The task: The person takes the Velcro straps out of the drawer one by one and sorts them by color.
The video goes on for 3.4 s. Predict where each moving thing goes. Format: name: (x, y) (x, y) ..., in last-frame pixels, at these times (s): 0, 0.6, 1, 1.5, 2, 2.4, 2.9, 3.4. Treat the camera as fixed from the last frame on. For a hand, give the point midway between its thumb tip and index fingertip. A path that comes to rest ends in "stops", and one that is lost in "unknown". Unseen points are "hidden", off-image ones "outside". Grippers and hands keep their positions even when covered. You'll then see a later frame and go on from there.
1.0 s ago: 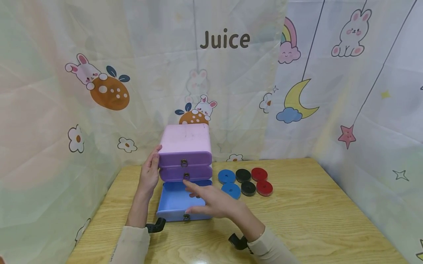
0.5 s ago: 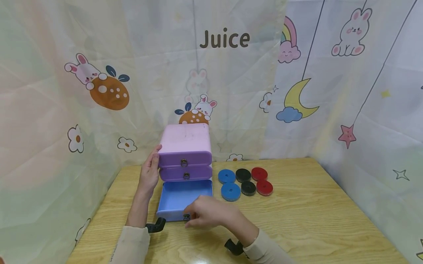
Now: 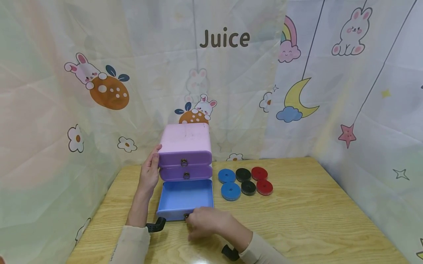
blue plastic drawer: (186, 200) (186, 201) (186, 201) (187, 200) (187, 198) (187, 195) (187, 193) (186, 190)
right hand: (193, 239) (189, 225) (189, 225) (188, 221) (188, 216) (185, 212) (186, 207) (187, 197)

